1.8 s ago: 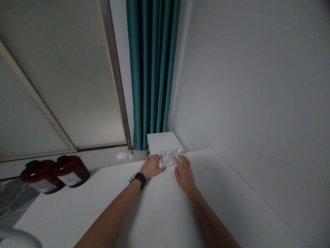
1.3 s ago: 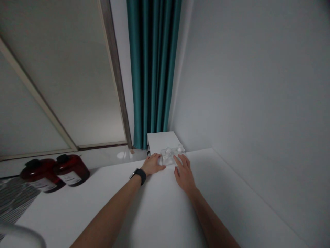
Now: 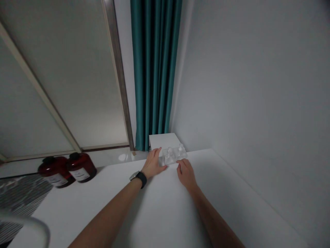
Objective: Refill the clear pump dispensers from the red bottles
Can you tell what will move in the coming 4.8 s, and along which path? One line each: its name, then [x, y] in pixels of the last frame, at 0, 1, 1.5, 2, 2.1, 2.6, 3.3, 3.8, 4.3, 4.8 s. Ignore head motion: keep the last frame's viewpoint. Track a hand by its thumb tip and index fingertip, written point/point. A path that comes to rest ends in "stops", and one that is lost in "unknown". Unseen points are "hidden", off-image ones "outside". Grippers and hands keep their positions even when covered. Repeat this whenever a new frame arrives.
left hand: [165, 167]/[162, 149] [111, 225]/[117, 216] [103, 234]/[111, 232] [105, 236]/[111, 235] [105, 237]/[111, 237] [105, 244]/outside [111, 238]/[113, 243] [111, 242]/[113, 247] [108, 247]/outside [108, 247]/outside
right hand: [180, 165]/[175, 164] [143, 203]/[134, 203] [133, 226]/[124, 226] [134, 223]/[125, 224] [133, 223]/[125, 224] [133, 226]/[124, 227] [125, 239]/[113, 242] [126, 238]/[119, 246] [126, 236]/[120, 243] [126, 235]/[121, 242]

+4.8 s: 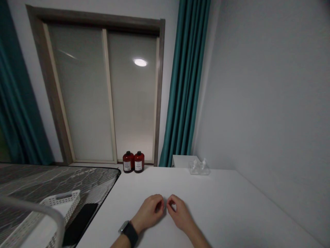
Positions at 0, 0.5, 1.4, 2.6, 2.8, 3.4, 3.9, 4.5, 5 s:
red bottle with white label: [139, 163] [139, 163] [139, 163] [140, 164] [142, 169] [159, 187] [161, 192] [164, 196] [164, 196]
black bottle cap: [139, 153] [139, 153] [139, 153] [140, 155] [142, 159] [160, 180] [162, 182] [169, 191] [169, 189]
left hand: [160, 206]/[162, 210] [161, 207]/[162, 211] [146, 195]/[148, 198] [138, 187]/[141, 188] [135, 185]/[137, 180] [163, 197]/[158, 178] [167, 202]/[162, 181] [167, 205]/[165, 184] [167, 204]/[165, 184]
right hand: [169, 205]/[167, 207] [169, 205]/[166, 207] [167, 212]/[160, 204] [138, 160]/[141, 154] [141, 164]/[143, 158] [161, 184]/[161, 179] [171, 186]/[167, 183] [168, 193]/[170, 189] [167, 190]/[169, 190]

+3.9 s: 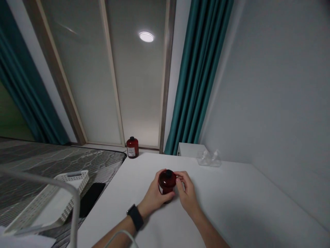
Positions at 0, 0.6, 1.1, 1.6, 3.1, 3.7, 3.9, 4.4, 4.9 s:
black bottle cap: [168, 174] [177, 185] [177, 183] [173, 180] [177, 183] stops
right hand: [178, 178]/[173, 175] [174, 186]/[176, 181] [174, 183]/[176, 182] [178, 181]/[177, 172] [180, 188]/[178, 176] [182, 185]/[180, 174] [181, 186]/[175, 179] [175, 185]/[172, 178] [178, 184]/[173, 175]

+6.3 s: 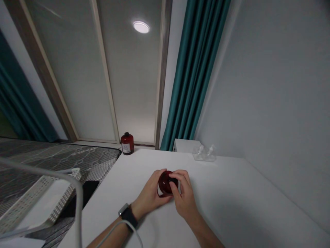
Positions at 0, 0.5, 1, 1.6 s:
right hand: [173, 182]/[169, 176] [175, 183]/[169, 174] [174, 182]/[171, 174] [178, 181]/[173, 171]

